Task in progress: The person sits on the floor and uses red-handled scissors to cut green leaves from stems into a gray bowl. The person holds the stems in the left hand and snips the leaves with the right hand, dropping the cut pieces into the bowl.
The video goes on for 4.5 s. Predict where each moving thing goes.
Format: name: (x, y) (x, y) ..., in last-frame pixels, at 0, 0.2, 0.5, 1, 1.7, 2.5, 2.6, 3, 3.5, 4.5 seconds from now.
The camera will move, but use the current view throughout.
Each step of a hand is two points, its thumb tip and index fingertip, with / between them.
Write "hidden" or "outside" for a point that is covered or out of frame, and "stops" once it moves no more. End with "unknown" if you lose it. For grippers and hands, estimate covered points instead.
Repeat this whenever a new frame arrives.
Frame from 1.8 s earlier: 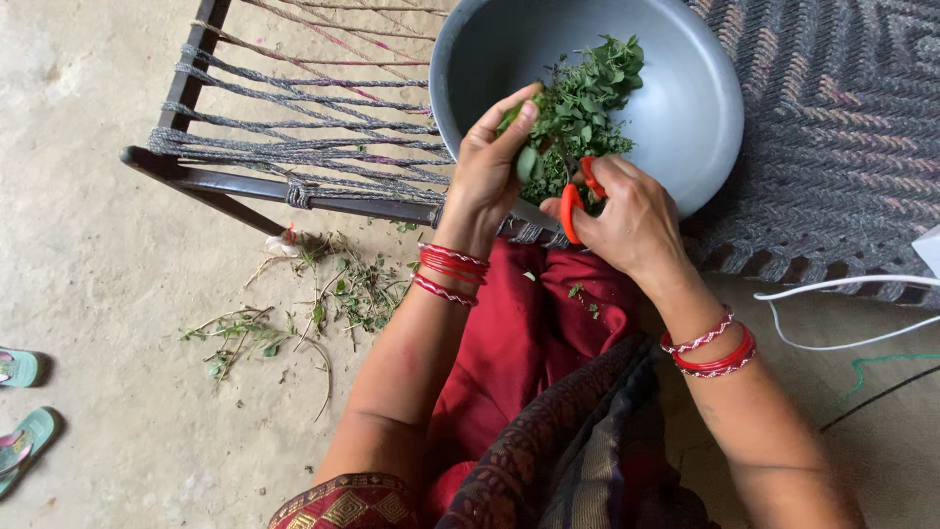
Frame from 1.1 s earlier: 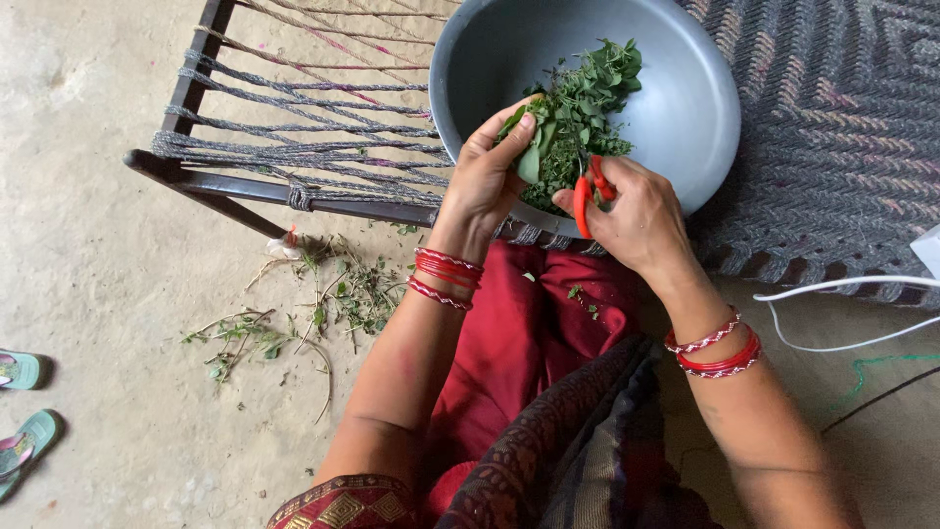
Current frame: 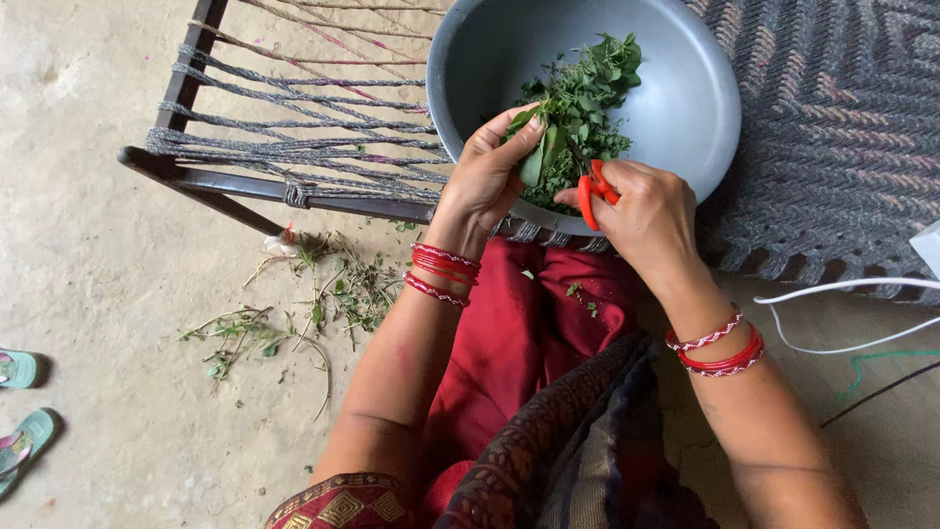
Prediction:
red-handled scissors: (589, 182) (593, 182) (590, 178) (591, 179) (615, 128) (600, 159) (595, 176) (583, 190) (600, 182) (635, 147)
bunch of green leafy stems: (539, 135) (535, 134) (543, 138) (544, 139) (560, 135) (524, 126) (523, 127) (538, 134) (543, 146) (523, 112)
left hand: (534, 120)/(551, 108) (530, 121)/(546, 105) (546, 128)/(557, 116) (547, 128)/(556, 119) (554, 124)/(569, 111) (519, 113)/(532, 101) (517, 114)/(531, 101) (533, 124)/(549, 106) (557, 143)/(566, 133) (512, 96)/(528, 84)
right hand: (561, 191)/(610, 196) (558, 201)/(603, 180) (555, 203)/(604, 163) (568, 196)/(608, 196) (572, 150)/(589, 111) (567, 181)/(600, 149) (560, 202)/(598, 167) (548, 210)/(585, 181) (566, 207)/(618, 174) (635, 155)/(634, 150)

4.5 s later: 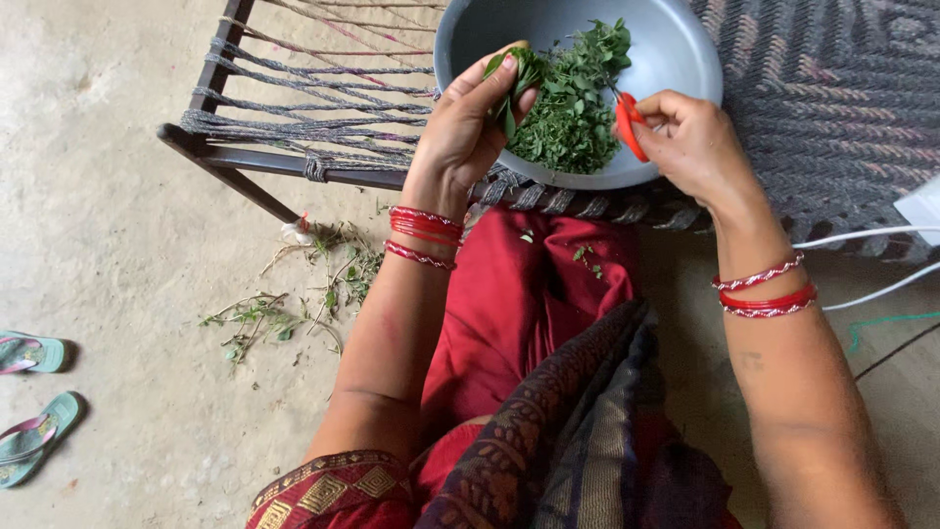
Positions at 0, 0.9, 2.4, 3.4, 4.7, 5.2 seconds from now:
red-handled scissors: (626, 115) (628, 56) (569, 88) (555, 132) (576, 142) (580, 135)
bunch of green leafy stems: (515, 79) (549, 22) (534, 69) (512, 46) (539, 80) (549, 84)
left hand: (504, 63)/(519, 52) (539, 7)/outside (527, 57)/(540, 51) (503, 34)/(516, 24) (538, 69)/(551, 57) (548, 76)/(561, 66)
right hand: (625, 121)/(625, 119) (629, 66)/(622, 72) (559, 101)/(578, 77) (533, 153)/(564, 137) (550, 157)/(576, 140) (551, 147)/(569, 125)

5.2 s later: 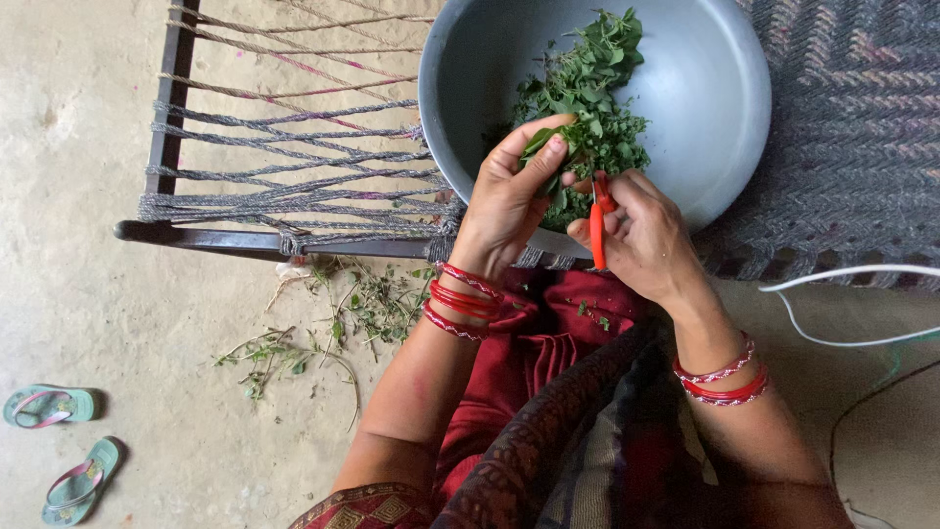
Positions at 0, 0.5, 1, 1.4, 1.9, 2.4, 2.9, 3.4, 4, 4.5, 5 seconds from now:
red-handled scissors: (599, 206) (605, 205) (606, 210) (605, 203) (610, 202) (619, 182) (600, 186) (606, 187) (609, 185) (608, 183) (609, 166)
bunch of green leafy stems: (558, 148) (556, 153) (551, 155) (552, 152) (548, 149) (546, 131) (548, 119) (548, 125) (549, 132) stops
left hand: (556, 142)/(570, 123) (553, 145)/(568, 129) (547, 147)/(565, 131) (563, 151)/(572, 137) (559, 148)/(570, 136) (543, 118)/(559, 106) (548, 107)/(562, 89) (549, 117)/(563, 106) (550, 122)/(564, 115) (553, 126)/(566, 116) (542, 119)/(559, 106)
right hand: (567, 223)/(585, 190) (579, 219)/(614, 217) (575, 236)/(604, 188) (569, 223)/(616, 187) (581, 215)/(618, 193) (584, 204)/(620, 184) (564, 207)/(603, 172) (566, 199)/(622, 196) (571, 194)/(625, 194) (575, 189)/(622, 185) (584, 194)/(621, 174)

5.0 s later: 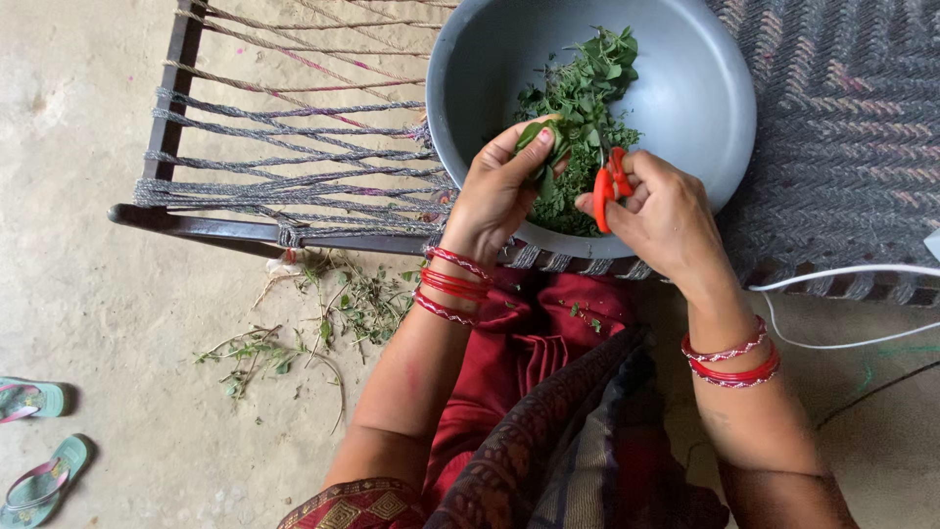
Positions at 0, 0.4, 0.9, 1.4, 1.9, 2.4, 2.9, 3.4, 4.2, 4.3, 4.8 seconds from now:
red-handled scissors: (607, 179) (598, 195) (604, 196) (608, 190) (627, 167) (612, 162) (619, 166) (610, 183) (605, 197) stops
bunch of green leafy stems: (545, 147) (543, 140) (541, 147) (543, 151) (552, 148) (569, 157) (579, 172) (545, 143) (556, 156) stops
left hand: (545, 132)/(561, 121) (545, 130)/(558, 118) (554, 138)/(563, 131) (558, 144)/(566, 139) (546, 137)/(563, 129) (577, 152)/(589, 142) (578, 165)/(595, 153) (534, 135)/(548, 117) (552, 146)/(568, 134) stops
right hand: (583, 204)/(617, 187) (566, 230)/(610, 160) (581, 210)/(614, 174) (586, 202)/(617, 177) (593, 189)/(607, 164) (579, 172)/(600, 142) (593, 169)/(607, 151) (581, 203)/(610, 161) (575, 222)/(611, 179) (577, 219)/(611, 178) (582, 208)/(615, 182)

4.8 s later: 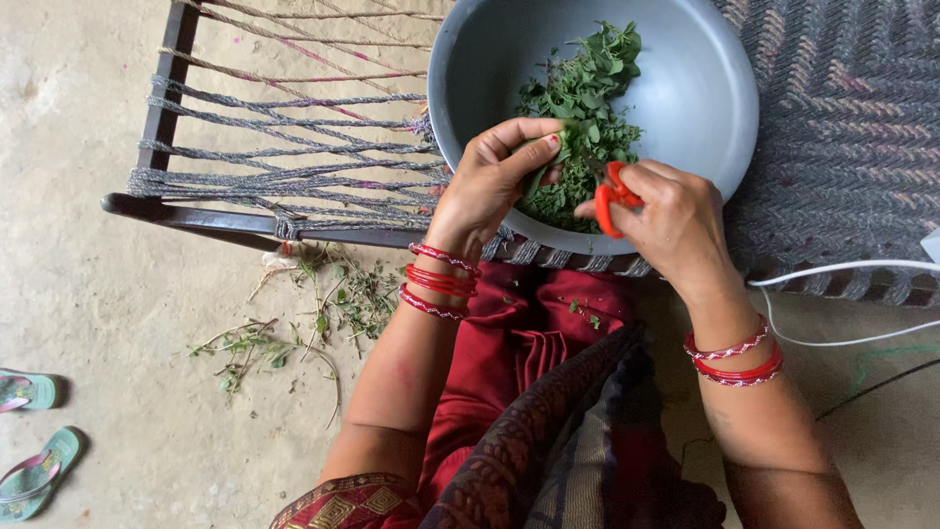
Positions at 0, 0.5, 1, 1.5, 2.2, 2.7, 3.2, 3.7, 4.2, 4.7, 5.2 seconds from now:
red-handled scissors: (607, 190) (600, 194) (600, 190) (599, 185) (607, 188) (589, 199) (591, 194) (593, 192) (589, 196) (598, 189) (586, 199)
bunch of green leafy stems: (555, 151) (543, 137) (543, 139) (544, 138) (549, 135) (553, 131) (553, 130) (549, 131) (546, 141) (544, 144) (548, 135)
left hand: (551, 142)/(563, 133) (532, 126)/(549, 109) (549, 132)/(558, 117) (552, 135)/(561, 118) (535, 129)/(550, 109) (541, 126)/(554, 103) (546, 130)/(557, 108) (540, 130)/(551, 109) (546, 139)/(559, 119) (547, 143)/(556, 127) (536, 131)/(547, 110)
right hand: (583, 205)/(617, 180) (567, 217)/(613, 178) (569, 205)/(618, 180) (572, 198)/(617, 176) (576, 200)/(597, 192) (564, 216)/(567, 200) (568, 207)/(579, 204) (565, 207)/(595, 204) (556, 222)/(586, 192) (576, 201)/(600, 204) (546, 219)/(589, 186)

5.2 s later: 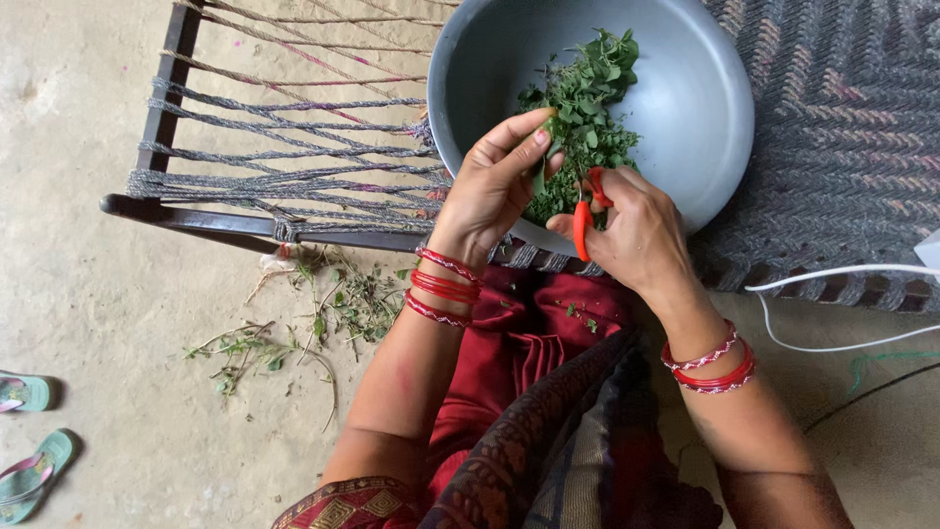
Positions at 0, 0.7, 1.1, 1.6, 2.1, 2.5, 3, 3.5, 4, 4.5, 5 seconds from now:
bunch of green leafy stems: (549, 140) (550, 155) (552, 156) (549, 154) (550, 154) (544, 157) (543, 159) (546, 147) stops
left hand: (538, 136)/(549, 115) (554, 143)/(563, 126) (560, 147)/(570, 129) (555, 148)/(565, 130) (545, 142)/(558, 123) (558, 149)/(561, 134) (563, 151)/(568, 140) (535, 135)/(547, 117) (544, 138)/(551, 116) (550, 140)/(556, 120) (554, 144)/(561, 123)
right hand: (547, 223)/(590, 191) (567, 211)/(618, 207) (561, 216)/(609, 197) (568, 209)/(616, 202) (558, 227)/(603, 194) (566, 220)/(614, 189) (568, 208)/(616, 187) (562, 219)/(595, 194) (550, 215)/(598, 186) (564, 200)/(612, 200) (555, 220)/(611, 178)

